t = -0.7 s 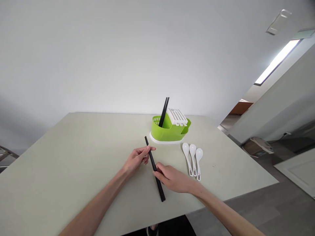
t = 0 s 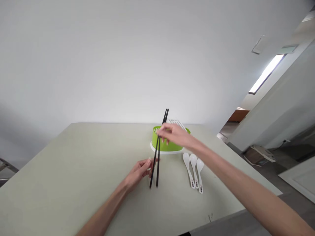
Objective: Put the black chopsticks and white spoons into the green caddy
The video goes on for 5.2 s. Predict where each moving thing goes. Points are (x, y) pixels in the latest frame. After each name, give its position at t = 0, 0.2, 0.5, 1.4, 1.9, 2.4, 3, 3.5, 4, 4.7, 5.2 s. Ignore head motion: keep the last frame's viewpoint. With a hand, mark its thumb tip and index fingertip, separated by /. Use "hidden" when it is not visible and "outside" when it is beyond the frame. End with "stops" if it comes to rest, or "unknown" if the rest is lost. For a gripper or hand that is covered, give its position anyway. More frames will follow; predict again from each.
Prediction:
pair of black chopsticks: (157, 158) (165, 120) (165, 114) (161, 122) (164, 119) stops
white soup spoon: (188, 168) (188, 168) (188, 168) (188, 168) (188, 168) (188, 168) (174, 176) (155, 163) (139, 170) (170, 111) (157, 121)
left hand: (150, 158)/(157, 163) (139, 148)/(145, 150) (139, 149)/(144, 152) (141, 150)/(147, 155) (143, 150)/(147, 153) (146, 150)/(148, 152) (151, 154)/(150, 157) (149, 155)/(150, 165) (142, 157)/(138, 169) (147, 155)/(153, 160) (149, 157)/(151, 161)
right hand: (155, 132)/(160, 136) (175, 95)/(179, 101) (170, 90)/(174, 96) (164, 109)/(164, 110) (189, 139)/(187, 141) (198, 164)/(198, 163) (173, 172)/(177, 178) (154, 164)/(156, 167) (150, 167)/(145, 150) (177, 106)/(178, 111) (159, 120)/(162, 122)

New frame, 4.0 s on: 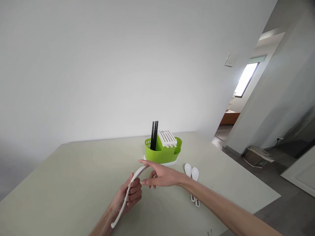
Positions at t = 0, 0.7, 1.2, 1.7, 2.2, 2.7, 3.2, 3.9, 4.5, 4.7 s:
white soup spoon: (128, 190) (157, 126) (149, 135) (147, 139) (146, 144) (159, 148) stops
white soup spoon: (195, 180) (195, 180) (195, 180) (195, 180) (195, 180) (195, 180) (197, 183) (173, 128) (150, 143) (150, 143)
left hand: (134, 175)/(131, 188) (140, 171)/(146, 177) (142, 174)/(145, 177) (143, 175)/(144, 178) (143, 175)/(144, 178) (143, 173)/(142, 178) (143, 173)/(143, 175) (143, 172)/(140, 177) stops
right hand: (141, 185)/(137, 167) (163, 120)/(165, 125) (150, 134)/(153, 135) (147, 141)/(150, 141) (148, 145)/(156, 146) (191, 157)/(193, 160) (198, 171)/(196, 172) (184, 117)/(182, 118) (153, 140)/(153, 142) (153, 141)/(152, 143)

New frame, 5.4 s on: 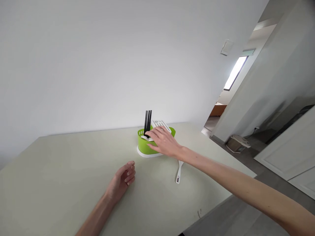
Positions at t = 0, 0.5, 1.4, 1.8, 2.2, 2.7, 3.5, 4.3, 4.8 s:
white soup spoon: (180, 169) (180, 169) (176, 172) (166, 169) (158, 122) (143, 128) (143, 133) (166, 122) (166, 122)
right hand: (148, 142)/(146, 136) (186, 149)/(179, 144) (189, 176)/(181, 168) (175, 163)/(178, 164) (170, 115)/(169, 117) (146, 116)/(146, 118) (143, 129)/(141, 131) (158, 123)/(158, 124) (171, 154)/(167, 143)

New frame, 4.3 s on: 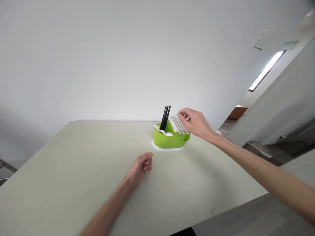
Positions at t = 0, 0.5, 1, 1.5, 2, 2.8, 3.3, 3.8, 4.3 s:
green utensil caddy: (170, 138) (170, 136) (175, 133) (190, 128) (193, 127) stops
left hand: (152, 156)/(151, 157) (153, 153)/(150, 158) (151, 154)/(147, 159) (151, 152)/(147, 157) (151, 151)/(146, 158) (149, 154)/(145, 158) (143, 160)/(138, 154) (120, 166)/(117, 155) (117, 183)/(113, 166)
right hand: (179, 116)/(178, 118) (185, 149)/(182, 138) (195, 145)/(187, 136) (206, 141)/(199, 131) (197, 149)/(200, 140) (196, 155)/(195, 148) (197, 159)/(196, 151) (198, 162)/(197, 154) (200, 164)/(199, 155)

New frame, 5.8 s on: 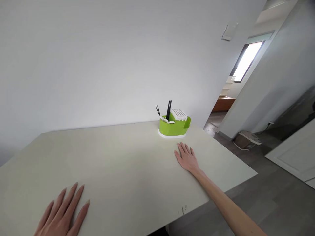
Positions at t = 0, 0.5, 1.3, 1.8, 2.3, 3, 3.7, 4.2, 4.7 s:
green utensil caddy: (174, 127) (173, 127) (138, 143) (130, 155) stops
pair of black chopsticks: (169, 111) (169, 111) (169, 111) (169, 111) (112, 133) outside outside (7, 226) (7, 226)
pair of black chopsticks: (158, 111) (158, 111) (158, 111) (101, 143) (112, 132) outside outside (2, 229) (2, 229)
right hand: (176, 152)/(179, 144) (182, 138)/(185, 126) (151, 161)/(148, 145) (153, 174)/(148, 154) (174, 171)/(173, 158) (174, 173)/(173, 163) (172, 175)/(171, 167) stops

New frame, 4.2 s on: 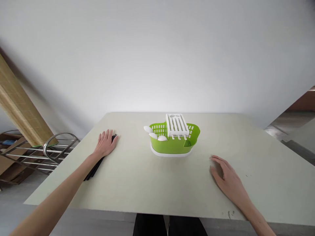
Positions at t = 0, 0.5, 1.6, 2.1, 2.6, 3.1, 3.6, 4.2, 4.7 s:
white soup spoon: (162, 138) (162, 138) (161, 137) (159, 130) (158, 126) (156, 120) (132, 104) (123, 151) (125, 151)
white soup spoon: (153, 136) (153, 136) hidden hidden (155, 131) (151, 128) (126, 117) (115, 156) (115, 156)
white soup spoon: (148, 129) (148, 129) hidden hidden (150, 131) (147, 129) (121, 120) (109, 156) (110, 158)
left hand: (118, 137)/(114, 131) (161, 139)/(161, 128) (162, 139)/(161, 134) (160, 129)/(158, 128) (158, 122)/(155, 123) (155, 112)/(151, 115) (119, 80)/(116, 96) (129, 135)/(122, 142) (128, 138)/(121, 144)

